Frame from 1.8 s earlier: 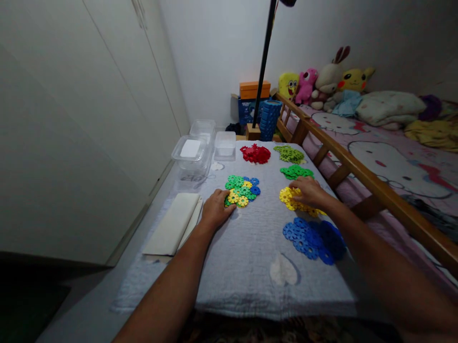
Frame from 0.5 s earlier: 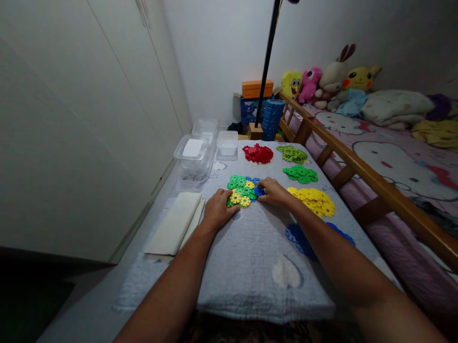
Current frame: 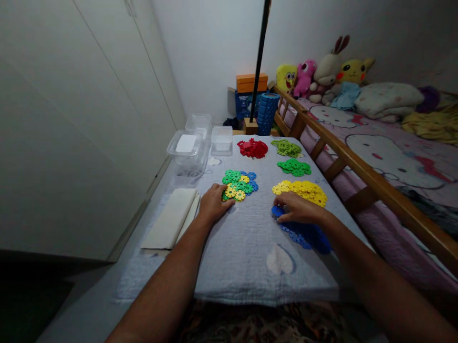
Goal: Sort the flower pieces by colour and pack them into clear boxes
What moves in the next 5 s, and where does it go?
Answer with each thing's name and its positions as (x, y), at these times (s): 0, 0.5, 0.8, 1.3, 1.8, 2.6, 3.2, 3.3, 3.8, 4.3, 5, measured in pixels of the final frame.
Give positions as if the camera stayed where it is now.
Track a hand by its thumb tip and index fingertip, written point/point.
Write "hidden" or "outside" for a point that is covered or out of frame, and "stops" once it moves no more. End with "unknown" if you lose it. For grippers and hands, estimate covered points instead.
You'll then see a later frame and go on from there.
blue flower piece: (277, 211) (284, 218) hidden hidden hidden hidden hidden hidden hidden hidden hidden
blue flower piece: (255, 187) (255, 187) (255, 187) (256, 186) (281, 201) (296, 215) hidden hidden hidden hidden hidden
green flower piece: (248, 189) (248, 189) (248, 189) (248, 189) (248, 189) (248, 189) (251, 190) (249, 190) (283, 165) (291, 163) hidden
right hand: (280, 219)/(275, 208) (284, 225)/(278, 217) (266, 206)/(262, 198) (255, 193)/(253, 187) (283, 207)/(277, 198) (298, 219)/(290, 214) (250, 196)/(248, 189) (249, 196)/(248, 189) (284, 172)/(281, 167) (286, 164)/(283, 162) (245, 192)/(239, 184)

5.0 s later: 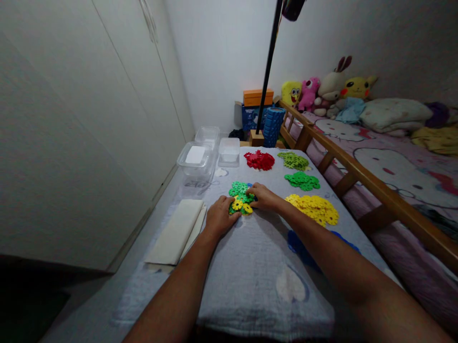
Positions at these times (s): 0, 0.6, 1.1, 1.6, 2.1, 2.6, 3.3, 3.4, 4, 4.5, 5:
green flower piece: (250, 195) (262, 189) (309, 178) hidden hidden hidden hidden hidden hidden hidden hidden
yellow flower piece: hidden (255, 196) (255, 196) (255, 196) (255, 196) (259, 199) (270, 195) (284, 194) (294, 199) hidden hidden
right hand: (251, 204)/(245, 196) (264, 190)/(261, 190) (302, 172)/(305, 172) unknown

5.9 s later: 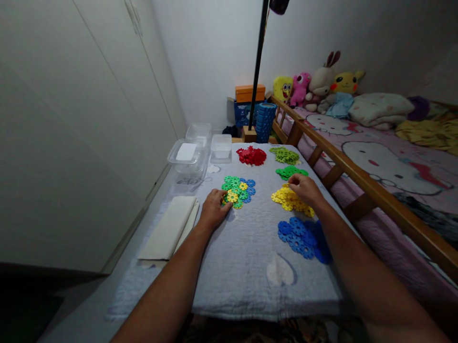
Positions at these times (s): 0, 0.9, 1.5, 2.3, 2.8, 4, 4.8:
yellow flower piece: (233, 197) (233, 197) (233, 196) (285, 190) hidden hidden hidden
right hand: (290, 185)/(288, 185) (286, 191)/(281, 192) (236, 202)/(231, 193) (282, 194)/(280, 188) (259, 197)/(256, 190) unknown

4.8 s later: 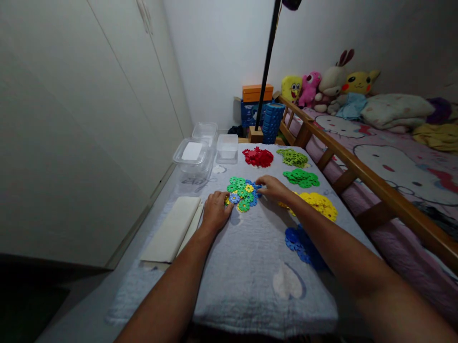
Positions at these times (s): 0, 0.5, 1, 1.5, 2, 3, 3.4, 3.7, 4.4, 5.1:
green flower piece: hidden (242, 192) (279, 175) (308, 173) hidden hidden hidden hidden hidden hidden
green flower piece: hidden hidden hidden hidden hidden (248, 182) (289, 174) (288, 175) hidden hidden
yellow flower piece: (250, 189) (250, 189) (250, 189) (250, 189) (250, 189) (250, 189) (250, 189) (250, 189) (251, 186) (280, 183)
left hand: (231, 204)/(231, 196) (231, 203)/(230, 195) (242, 213)/(232, 192) (239, 207)/(231, 191) stops
right hand: (259, 190)/(255, 185) (243, 199)/(240, 191) (278, 180)/(278, 175) (307, 178)/(307, 174) (292, 170)/(288, 167) (252, 182)/(247, 181) (291, 173)/(287, 173) (291, 174)/(286, 173) (253, 189)/(249, 184) (283, 181)/(282, 180)

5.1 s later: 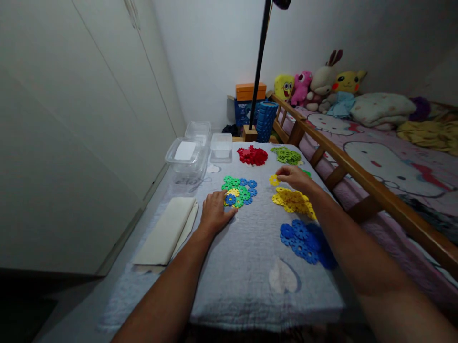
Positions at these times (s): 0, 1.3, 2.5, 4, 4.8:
blue flower piece: (230, 199) (230, 199) (230, 199) (237, 195) (300, 228)
right hand: (277, 179)/(276, 178) (254, 193)/(248, 192) (302, 193)/(296, 185) (242, 193)/(239, 193) (302, 228)/(300, 229)

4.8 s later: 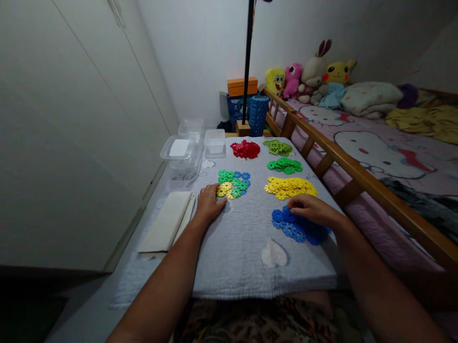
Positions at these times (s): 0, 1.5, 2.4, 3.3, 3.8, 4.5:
green flower piece: hidden (242, 184) (256, 169) hidden hidden hidden
blue flower piece: hidden hidden (246, 176) (246, 176) (249, 174) (273, 214)
right hand: (291, 212)/(289, 213) (244, 191)/(241, 185) (257, 173)/(254, 169) (255, 173)/(251, 168) (249, 177)/(247, 172) (278, 222)/(269, 216)

